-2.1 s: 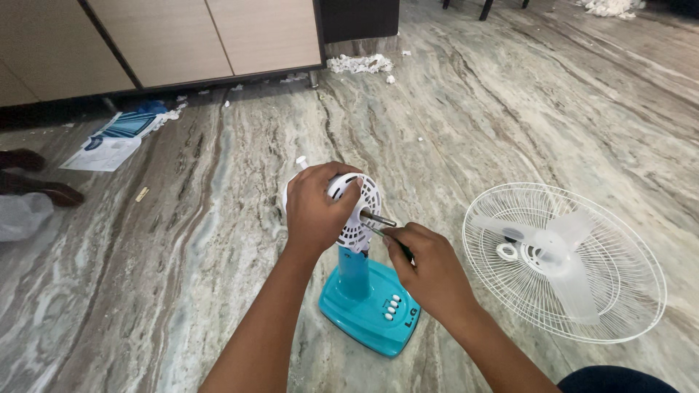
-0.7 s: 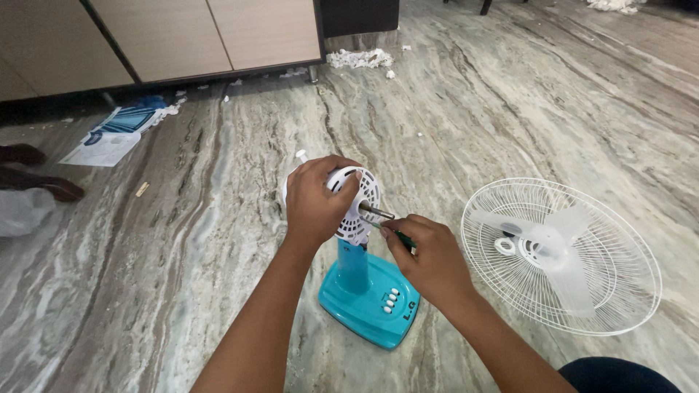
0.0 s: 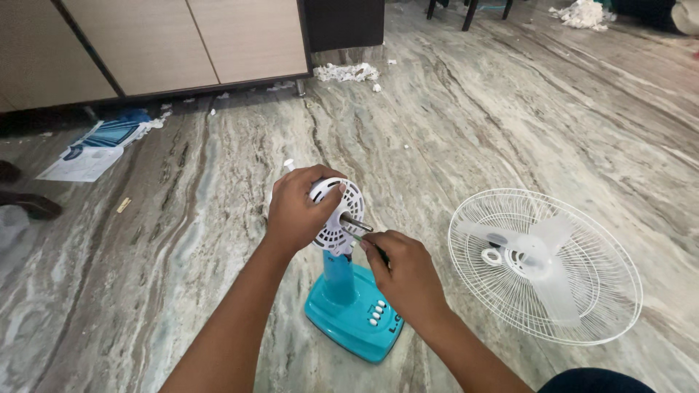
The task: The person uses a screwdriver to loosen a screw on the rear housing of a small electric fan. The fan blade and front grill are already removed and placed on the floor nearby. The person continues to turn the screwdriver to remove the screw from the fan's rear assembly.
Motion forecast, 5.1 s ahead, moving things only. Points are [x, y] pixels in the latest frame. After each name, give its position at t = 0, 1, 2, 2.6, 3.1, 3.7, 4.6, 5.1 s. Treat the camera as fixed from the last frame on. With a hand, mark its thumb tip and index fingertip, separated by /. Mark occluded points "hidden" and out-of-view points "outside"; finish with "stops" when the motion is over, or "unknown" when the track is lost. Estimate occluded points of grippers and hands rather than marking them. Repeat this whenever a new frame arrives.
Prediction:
left hand: [341, 189]/[339, 182] [359, 177]/[343, 180] [357, 178]/[343, 177] [356, 178]/[343, 178] [357, 178]/[343, 179] [356, 178]/[343, 176] [349, 170]/[342, 178] [346, 171]/[339, 182]

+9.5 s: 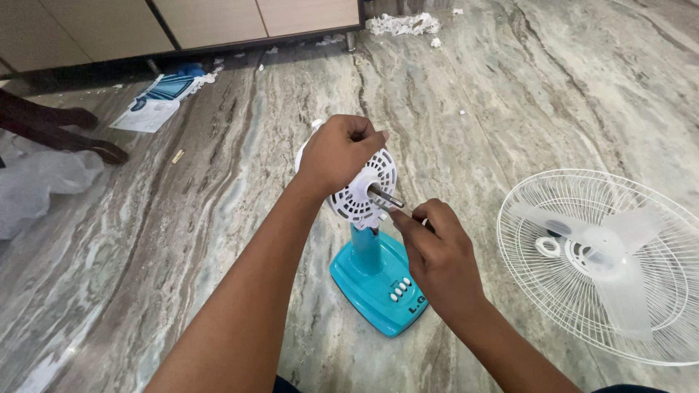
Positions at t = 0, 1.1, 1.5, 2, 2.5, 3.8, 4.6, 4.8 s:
right hand: [405, 230]/[392, 210] [397, 222]/[398, 212] [401, 226]/[392, 210] [397, 225]/[399, 214] [397, 241]/[381, 223] [398, 231]/[397, 217] [401, 230]/[397, 212] [401, 229]/[399, 211]

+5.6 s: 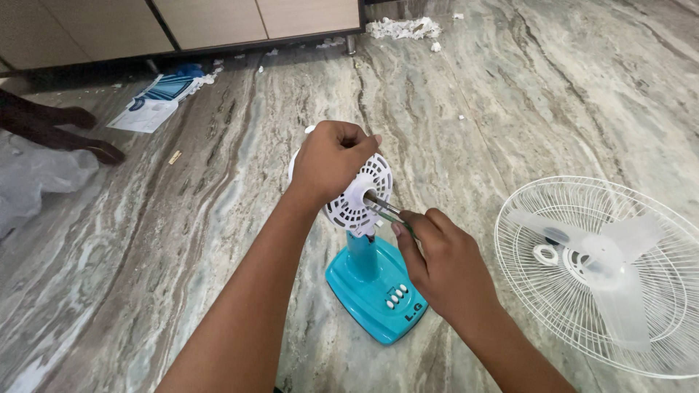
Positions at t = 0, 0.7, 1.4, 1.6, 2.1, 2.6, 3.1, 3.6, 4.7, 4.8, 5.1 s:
left hand: [377, 143]/[365, 159] [379, 142]/[366, 159] [378, 145]/[366, 161] [379, 146]/[367, 159] [378, 146]/[367, 161] [379, 144]/[370, 157] [379, 145]/[367, 159] [379, 146]/[368, 161] [364, 136]/[369, 144] [382, 219]/[366, 149] [362, 252]/[342, 150]
right hand: [401, 232]/[401, 222] [396, 236]/[396, 224] [394, 230]/[393, 232] [395, 231]/[392, 225] [398, 234]/[394, 221] [406, 231]/[395, 216] [396, 234]/[395, 223] [396, 233]/[398, 224] [398, 234]/[387, 214] [393, 237]/[389, 219] [403, 234]/[395, 223]

